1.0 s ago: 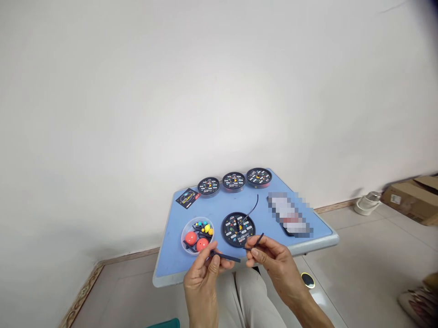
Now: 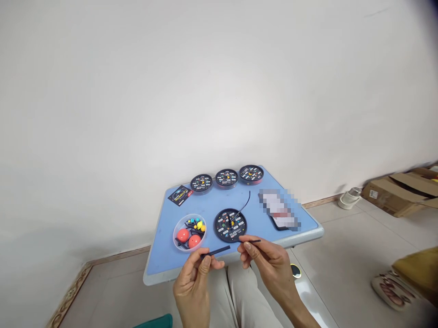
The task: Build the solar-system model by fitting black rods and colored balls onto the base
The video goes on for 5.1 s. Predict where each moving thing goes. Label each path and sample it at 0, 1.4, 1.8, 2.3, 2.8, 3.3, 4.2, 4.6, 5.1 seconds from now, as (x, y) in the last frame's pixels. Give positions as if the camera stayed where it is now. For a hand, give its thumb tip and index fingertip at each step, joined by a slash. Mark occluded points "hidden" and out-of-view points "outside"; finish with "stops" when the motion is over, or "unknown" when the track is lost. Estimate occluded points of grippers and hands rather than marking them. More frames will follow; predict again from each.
straight black connector arm: (216, 251) (224, 251) (224, 248) (225, 248) (225, 248) (225, 247) (227, 218) stops
bent black rod: (247, 241) (244, 244) (243, 241) (244, 238) (244, 239) (246, 239) (254, 214) (250, 215) (244, 223)
left hand: (207, 256)/(205, 250) (215, 255)/(212, 248) (216, 254)/(213, 248) (217, 253)/(215, 247) (216, 252)/(213, 246) (218, 251)/(216, 244) (226, 218)/(223, 208) (225, 212)/(231, 209) (225, 214)/(231, 213)
right hand: (246, 243)/(239, 241) (244, 241)/(241, 251) (243, 241)/(238, 245) (245, 238)/(238, 241) (245, 241)/(239, 242) (244, 238)/(242, 247) (242, 215)/(244, 217) (241, 215)/(241, 218) (242, 222)/(236, 223)

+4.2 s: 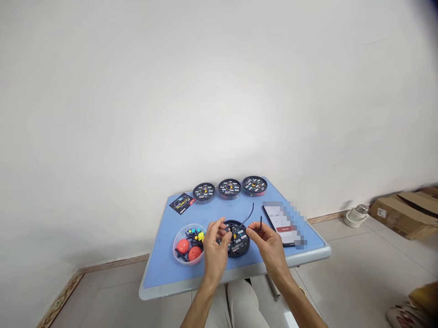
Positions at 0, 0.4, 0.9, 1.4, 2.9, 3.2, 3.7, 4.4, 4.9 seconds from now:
straight black connector arm: (231, 230) (235, 227) (233, 230) (236, 233) (235, 243) stops
bent black rod: (259, 228) (254, 228) (248, 236) (249, 242) (250, 250) stops
straight black connector arm: hidden hidden hidden hidden hidden (196, 243) (206, 259) (209, 265) (215, 274)
left hand: (229, 230)/(227, 219) (228, 224)/(234, 221) (229, 225)/(235, 225) (229, 231)/(235, 231) (174, 252)/(177, 247) (175, 250)/(179, 249) (175, 251)/(182, 249) (180, 246)/(183, 252) (188, 244)/(193, 244)
right hand: (246, 228)/(248, 230) (246, 227)/(245, 231) (246, 236)/(240, 236) (246, 241)/(240, 240) (195, 237)/(193, 241) (197, 235)/(194, 239) (203, 250)/(202, 257) (208, 251)/(209, 260) (212, 258)/(214, 266)

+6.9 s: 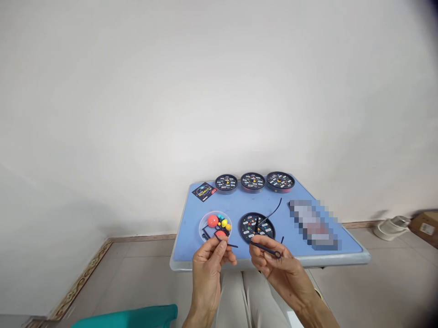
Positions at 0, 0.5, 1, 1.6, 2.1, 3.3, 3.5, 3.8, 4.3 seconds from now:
straight black connector arm: (266, 249) (254, 243) (233, 248) (225, 237) (249, 256) (241, 250) stops
bent black rod: (226, 242) (237, 258) (237, 241) (258, 223) (253, 235) (276, 245) (276, 248) stops
left hand: (227, 239)/(229, 243) (234, 246)/(237, 245) (238, 242)/(236, 252) (226, 233)/(227, 234) (250, 244)/(251, 255) (236, 247)/(234, 244) (237, 247)/(234, 244) (234, 243)/(232, 244) (237, 245)/(234, 246)
right hand: (267, 255)/(255, 239) (252, 241)/(249, 254) (237, 246)/(244, 267) (257, 220)/(253, 229) (254, 229)/(254, 237) (275, 242)/(269, 247) (277, 243)/(270, 250) (280, 245)/(273, 252) (280, 248)/(274, 257)

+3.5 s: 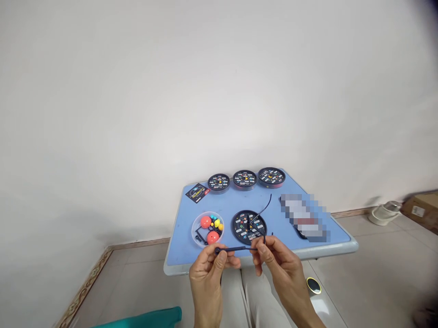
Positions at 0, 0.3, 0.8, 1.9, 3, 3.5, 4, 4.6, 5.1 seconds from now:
straight black connector arm: (231, 249) (227, 250) (229, 251) (230, 254) (249, 211) (247, 209) (248, 212) (244, 212) (244, 213)
bent black rod: (260, 247) (261, 248) (260, 249) (259, 251) (254, 193) (245, 192) (240, 195) (240, 193) (237, 196)
left hand: (223, 248)/(223, 245) (220, 245)/(220, 246) (223, 247)/(222, 248) (227, 252)/(227, 252) (244, 222)/(242, 215) (249, 217)/(250, 214) (250, 219)/(249, 216) (247, 217)/(244, 213) (244, 215)/(246, 216)
right hand: (261, 242)/(255, 249) (264, 244)/(259, 251) (264, 246)/(259, 256) (260, 247)/(257, 257) (249, 201)/(250, 196) (244, 202)/(241, 196) (243, 204)/(245, 205) (241, 200)/(243, 202) (239, 204)/(239, 206)

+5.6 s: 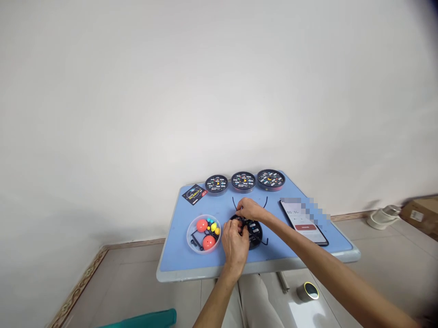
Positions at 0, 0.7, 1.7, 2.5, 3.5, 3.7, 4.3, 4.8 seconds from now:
long bent black rod: hidden hidden hidden (204, 219) (223, 260) (234, 270) (238, 237) (238, 239)
straight black connector arm: hidden hidden hidden hidden hidden hidden (203, 245) (203, 256)
left hand: (240, 226)/(243, 228) (185, 260)/(190, 257) (175, 264)/(179, 262) (177, 255)/(182, 253) (194, 232)/(199, 237) (193, 232)/(200, 235) (202, 235)/(206, 236) (206, 257)/(208, 251)
right hand: (238, 213)/(237, 215) (204, 238)/(203, 242) (201, 230)/(200, 234) (202, 212)/(199, 216) (223, 259)/(221, 261) (232, 266)/(226, 259) (235, 239)/(229, 243) (233, 240)/(228, 245)

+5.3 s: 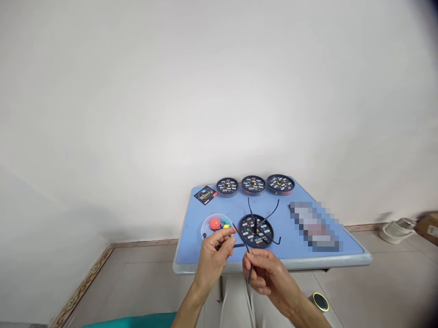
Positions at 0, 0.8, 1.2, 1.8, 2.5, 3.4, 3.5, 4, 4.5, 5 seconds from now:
long bent black rod: (247, 250) (269, 271) (265, 253) (277, 251) (293, 249) stops
straight black connector arm: (235, 246) (246, 260) (254, 260) (260, 259) (250, 252) (251, 257) stops
left hand: (237, 236)/(238, 233) (249, 244)/(251, 249) (258, 246)/(260, 250) (264, 246)/(263, 249) (251, 248)/(253, 253) (253, 258)/(251, 257) stops
right hand: (246, 254)/(250, 270) (260, 260)/(254, 249) (267, 258)/(261, 251) (270, 248)/(262, 246) (283, 248)/(277, 246) (286, 250)/(279, 249) (287, 249)/(280, 250) stops

